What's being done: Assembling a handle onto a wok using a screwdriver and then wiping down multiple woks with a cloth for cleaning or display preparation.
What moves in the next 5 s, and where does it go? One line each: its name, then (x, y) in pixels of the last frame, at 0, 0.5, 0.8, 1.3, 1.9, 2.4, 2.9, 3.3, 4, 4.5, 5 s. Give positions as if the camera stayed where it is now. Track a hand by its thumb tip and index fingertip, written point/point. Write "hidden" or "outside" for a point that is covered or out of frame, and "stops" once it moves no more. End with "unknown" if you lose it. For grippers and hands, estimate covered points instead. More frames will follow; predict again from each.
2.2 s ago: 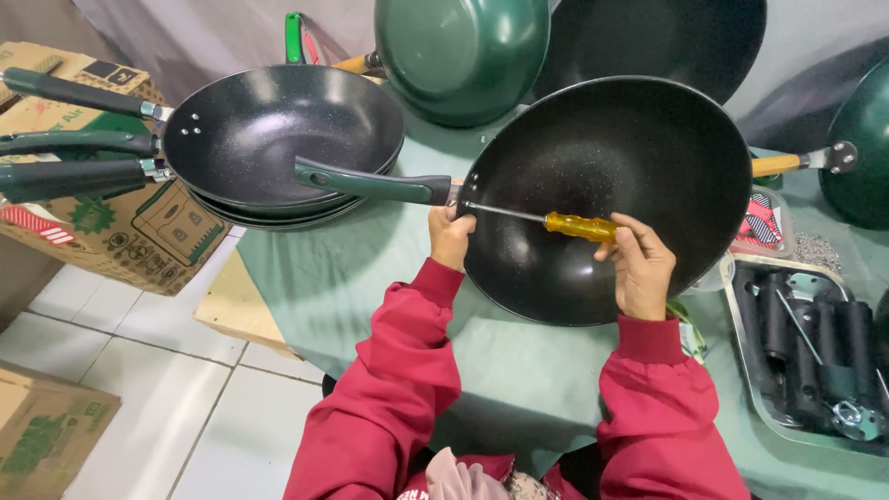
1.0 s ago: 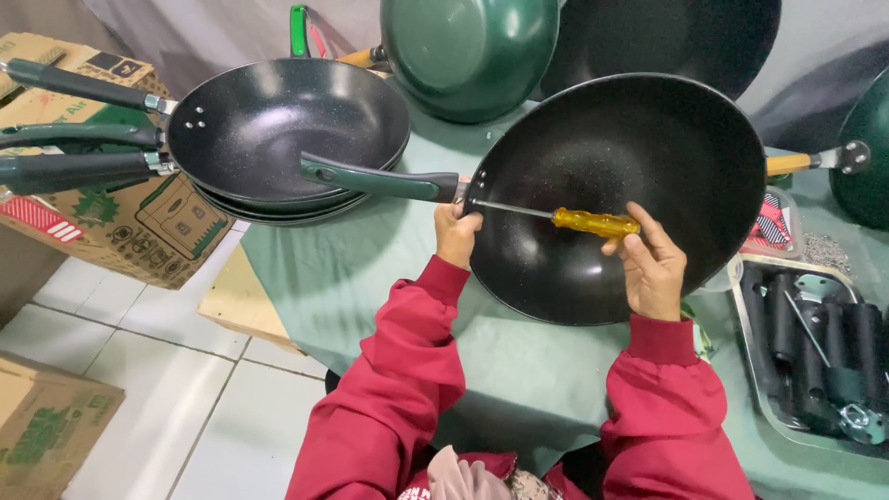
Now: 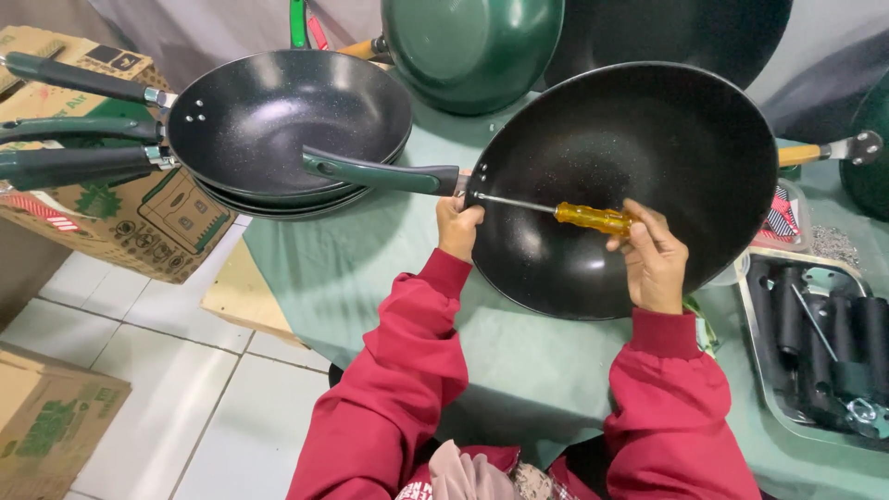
black wok with dark green handle: (621, 189) (623, 190) (625, 191) (629, 192) (625, 192) (618, 191) (616, 190) (611, 193) (611, 193) (614, 214) (595, 255)
yellow-handled screwdriver: (567, 212) (565, 215) (566, 211) (567, 213) (565, 213) (664, 272) (789, 395) (726, 343) (707, 330) hidden hidden
left hand: (481, 216)/(480, 223) (480, 216)/(476, 224) (480, 217)/(475, 224) (481, 216)/(476, 223) (480, 216)/(473, 223) (480, 217)/(465, 225) (479, 216)/(465, 226) (480, 223)/(471, 224) (476, 222)/(468, 225) (473, 197)/(487, 166) (525, 165)/(542, 148)
right hand: (634, 227)/(634, 203) (635, 226)/(632, 208) (636, 229)/(640, 197) (641, 225)/(637, 203) (630, 227)/(626, 209) (738, 295)/(736, 280) (876, 463)/(888, 450) (758, 384)/(773, 378) (710, 344)/(717, 338) (709, 140)/(733, 90) (614, 136)/(611, 130)

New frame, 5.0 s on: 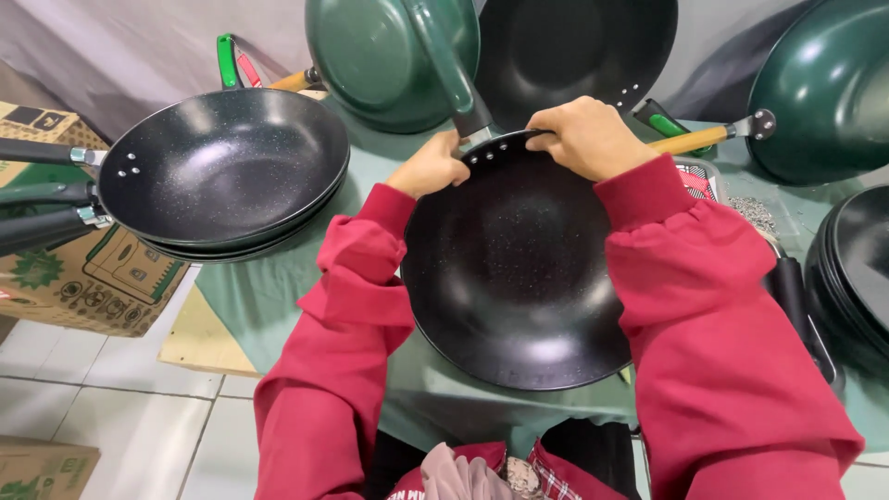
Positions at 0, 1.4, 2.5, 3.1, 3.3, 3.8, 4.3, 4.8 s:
black wok with dark green handle: (525, 258) (487, 219) (478, 207) stops
left hand: (458, 178)/(472, 160) (543, 304)/(564, 277) (613, 232)/(632, 225) (652, 171)/(658, 173) (645, 167)/(649, 170) (644, 162)/(647, 163) (664, 164)/(648, 163) (672, 155)/(663, 160)
right hand: (533, 143)/(530, 137) (592, 230)/(603, 220) (681, 221)/(674, 220) (677, 177)/(681, 165) (664, 184)/(666, 171) (662, 168)/(658, 163) (738, 219)/(743, 223) (762, 203)/(765, 214)

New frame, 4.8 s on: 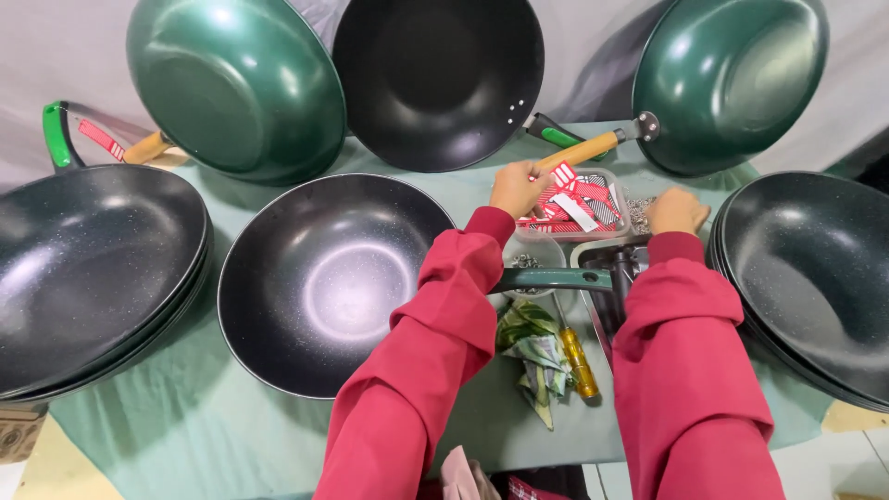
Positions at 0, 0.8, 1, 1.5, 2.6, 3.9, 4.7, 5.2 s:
red and white patterned tag: (558, 181) (528, 205) (502, 254) (463, 296) (557, 203) (435, 373) (468, 422) (456, 421)
left hand: (553, 181)/(548, 185) (523, 203)/(522, 205) (493, 252)/(500, 248) (450, 295)/(471, 280) (559, 209)/(554, 202) (447, 400)/(458, 383) (460, 409)/(461, 382) (449, 399)/(449, 379)
right hand: (660, 203)/(665, 213) (606, 173)/(602, 178) (572, 220)/(570, 223) (505, 304)/(500, 294) (610, 193)/(613, 192) (468, 390)/(475, 408) (460, 391)/(458, 367) (451, 409)/(442, 400)

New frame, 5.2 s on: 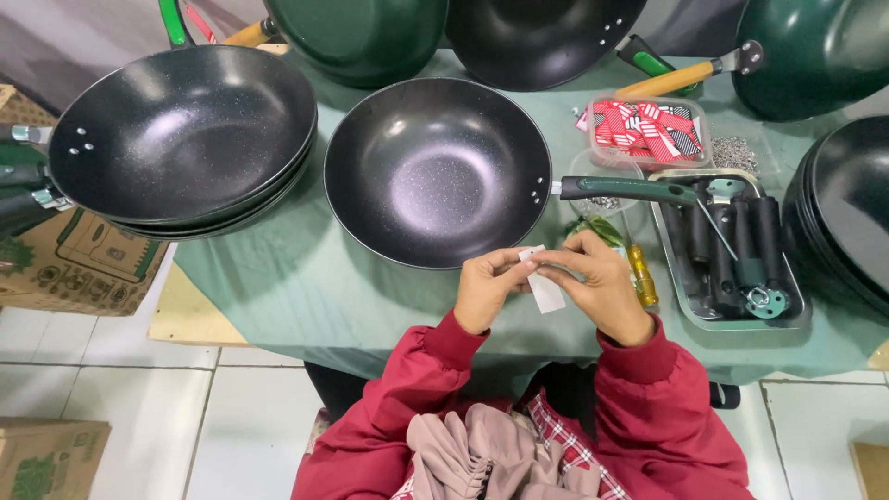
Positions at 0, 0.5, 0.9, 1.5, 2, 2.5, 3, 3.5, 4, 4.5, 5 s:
red and white patterned tag: (542, 279) (545, 280) (549, 286) (551, 284) (533, 272) (532, 275) (536, 266) (554, 279) (534, 248) (513, 255) (498, 251)
small silver bead chain: hidden hidden hidden hidden (545, 242) hidden hidden hidden (541, 247) (525, 250) (521, 249)
left hand: (535, 263)/(534, 251) (536, 261)/(541, 253) (539, 267)/(542, 257) (543, 273)/(547, 260) (523, 259)/(524, 245) (527, 261)/(528, 248) (531, 266)/(534, 248) (541, 260)/(545, 253) (525, 248)/(526, 246) (505, 245)/(508, 243) (495, 246)/(495, 245)
right hand: (542, 264)/(537, 254) (543, 261)/(545, 258) (547, 259)/(553, 251) (550, 262)/(555, 257) (566, 246)/(555, 242) (540, 254)/(536, 245) (543, 254)/(559, 228) (554, 258)/(571, 232) (552, 248)/(547, 233) (533, 255)/(526, 250) (548, 255)/(541, 247)

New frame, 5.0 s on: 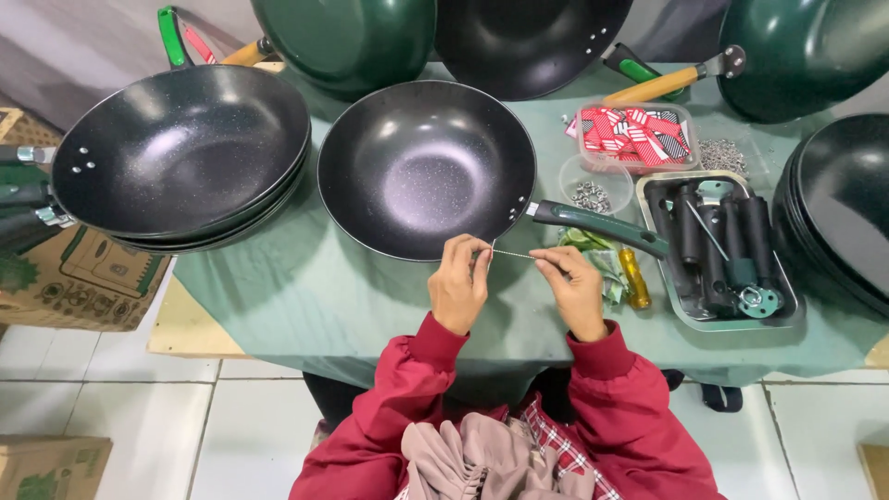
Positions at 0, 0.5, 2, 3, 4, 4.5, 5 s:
red and white patterned tag: (489, 257) (594, 287) hidden hidden (621, 267) (621, 265) (627, 262)
small silver bead chain: (513, 254) (607, 260) hidden hidden (646, 231) (651, 231) hidden
left hand: (486, 252)/(486, 251) (595, 264)/(585, 265) (621, 270)/(619, 267) (620, 273)/(618, 269) (638, 239)/(633, 235) (640, 231)/(651, 228) (652, 219)/(690, 191)
right hand: (539, 260)/(532, 253) (624, 260)/(638, 255) (648, 255)/(653, 259) (651, 246)/(654, 232) (654, 229)/(656, 229) (656, 231)/(658, 224) (655, 230)/(687, 218)

